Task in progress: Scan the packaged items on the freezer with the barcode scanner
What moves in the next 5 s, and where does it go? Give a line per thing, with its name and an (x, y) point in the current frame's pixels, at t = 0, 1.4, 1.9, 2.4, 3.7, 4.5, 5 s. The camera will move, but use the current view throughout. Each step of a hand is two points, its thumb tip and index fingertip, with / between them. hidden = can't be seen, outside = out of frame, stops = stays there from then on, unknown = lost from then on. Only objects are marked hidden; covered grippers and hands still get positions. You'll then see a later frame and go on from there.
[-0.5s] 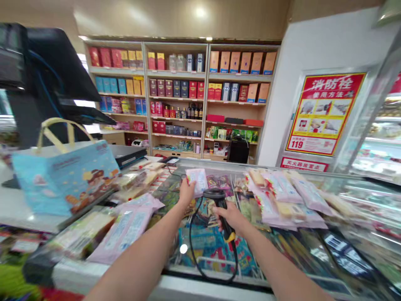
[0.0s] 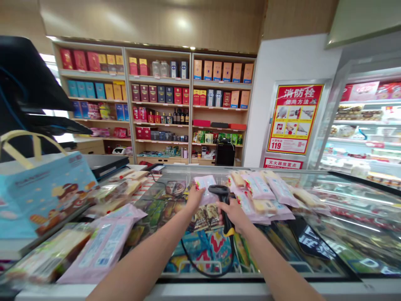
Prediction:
black and yellow barcode scanner: (224, 206) (248, 206) (214, 203) (215, 208) (208, 211) (248, 206) (279, 205)
pink snack packet: (206, 188) (256, 191) (256, 191) (256, 191) (256, 191) (256, 191) hidden
pink snack packet: (100, 249) (100, 249) (104, 252) hidden (182, 188) (226, 187) hidden
left hand: (206, 188)/(204, 186) (221, 186)/(218, 188) (102, 244)/(97, 236) unknown
right hand: (213, 203)/(218, 205) (237, 203)/(241, 203) (202, 203)/(209, 205) (204, 207)/(210, 210) (199, 214)/(203, 213) (237, 203)/(241, 206) (267, 202)/(271, 205)

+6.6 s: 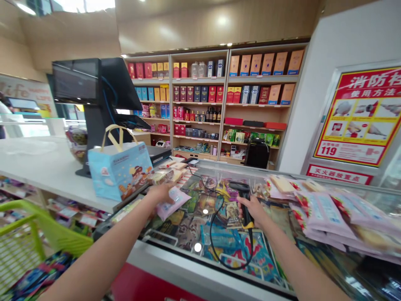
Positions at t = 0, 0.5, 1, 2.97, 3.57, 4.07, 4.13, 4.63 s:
black and yellow barcode scanner: (244, 201) (244, 205) (242, 208) (334, 205) (279, 198) (248, 199) (249, 202) (249, 202)
pink snack packet: (189, 192) (204, 186) (218, 181) (289, 180) (291, 183) stops
right hand: (234, 199)/(240, 201) (235, 204)/(240, 210) (233, 205)/(237, 207) (317, 195)/(324, 200) (269, 192)/(274, 198) (238, 194)/(243, 198) (238, 196)/(243, 199) (239, 198)/(244, 202)

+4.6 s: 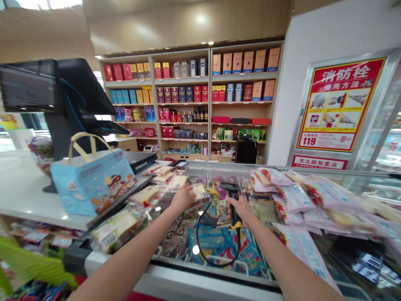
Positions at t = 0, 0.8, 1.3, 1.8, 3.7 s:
black and yellow barcode scanner: (233, 201) (229, 205) (228, 205) (228, 205) (284, 202)
clear-wrapped sandwich: (199, 193) (207, 189) (204, 184) (201, 179) hidden
left hand: (192, 195)/(192, 193) (196, 187)/(196, 188) (194, 184)/(196, 187) (191, 182)/(192, 184) unknown
right hand: (223, 198)/(228, 201) (220, 202)/(224, 205) (219, 203)/(223, 207) (218, 204)/(221, 204) (270, 197)/(276, 199)

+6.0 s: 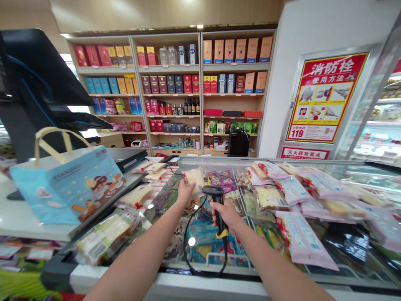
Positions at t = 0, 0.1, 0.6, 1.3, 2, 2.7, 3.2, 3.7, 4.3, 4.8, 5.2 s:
black and yellow barcode scanner: (217, 207) (218, 206) (246, 203) (310, 214) (242, 200) (220, 200) (220, 200) (218, 199) (220, 199) (276, 189) (314, 191)
clear-wrapped sandwich bread: (194, 180) (195, 180) (224, 181) (275, 189) (273, 196) stops
clear-wrapped sandwich bread: (138, 196) (138, 196) (138, 196) (138, 196) (138, 196) (155, 194) (198, 189) (195, 188) (197, 186) (254, 178) (290, 170)
left hand: (195, 183)/(190, 181) (194, 183)/(189, 181) (223, 183)/(221, 180) (271, 194)/(254, 179) (179, 182)/(174, 176) (156, 198)/(150, 189) (195, 185)/(190, 180) (192, 185)/(186, 183) (194, 184)/(189, 182) (242, 173)/(239, 172) (274, 173)/(277, 170)
right hand: (207, 203)/(211, 206) (208, 202)/(211, 206) (234, 197)/(239, 203) (291, 203)/(300, 211) (228, 196)/(235, 200) (211, 200)/(216, 202) (210, 200)/(215, 201) (210, 201)/(213, 201) (211, 198)/(215, 199) (263, 184)/(268, 188) (300, 183)/(305, 188)

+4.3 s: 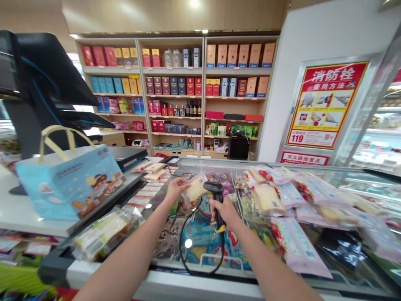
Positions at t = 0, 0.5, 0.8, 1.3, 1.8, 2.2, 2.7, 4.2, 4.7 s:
black and yellow barcode scanner: (217, 201) (272, 194) (309, 197) (305, 201) (250, 193) (226, 196) (224, 200) (221, 194) (221, 194)
clear-wrapped sandwich bread: (195, 187) (252, 182) (288, 175) (288, 194) (311, 231) stops
sandwich pack with green label: (103, 235) (103, 235) (103, 235) (103, 235) (103, 235) hidden hidden hidden (150, 196)
clear-wrapped sandwich bread: hidden hidden hidden hidden (155, 168) (156, 166) (162, 169) (163, 191) (163, 191)
clear-wrapped sandwich bread: hidden hidden hidden hidden (155, 175) (159, 176) (162, 177) (160, 209) (160, 209)
clear-wrapped sandwich bread: hidden hidden hidden hidden hidden hidden (149, 165) (158, 184) (158, 184)
left hand: (193, 185)/(188, 183) (240, 177)/(237, 175) (271, 178)/(275, 175) (282, 192)/(281, 192) (211, 181)/(211, 182) (162, 164)/(153, 162) (168, 170)/(160, 169) unknown
right hand: (208, 200)/(212, 201) (260, 188)/(265, 192) (296, 189)/(301, 194) (293, 193)/(298, 200) (239, 188)/(246, 193) (215, 193)/(221, 196) (214, 200)/(217, 202) (213, 196)/(217, 196) (212, 195)/(216, 195)

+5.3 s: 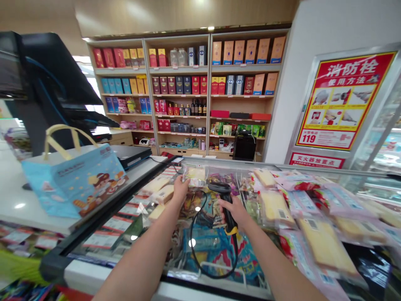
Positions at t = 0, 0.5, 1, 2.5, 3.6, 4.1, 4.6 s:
black and yellow barcode scanner: (226, 203) (222, 208) (221, 207) (309, 205) (225, 204) (224, 204) (222, 206)
sandwich pack with green label: (195, 176) (196, 178) (195, 178) (278, 181) (286, 189) stops
clear-wrapped sandwich bread: (165, 193) (165, 193) (165, 193) (165, 193) hidden (196, 179) (197, 181)
left hand: (189, 180)/(187, 177) (189, 181)/(188, 179) (189, 181)/(188, 178) (279, 187)/(266, 182) unknown
right hand: (216, 200)/(218, 202) (213, 201)/(216, 208) (212, 201)/(217, 212) (294, 193)/(300, 202) (215, 199)/(221, 208) (214, 199)/(218, 203) (213, 201)/(215, 206)

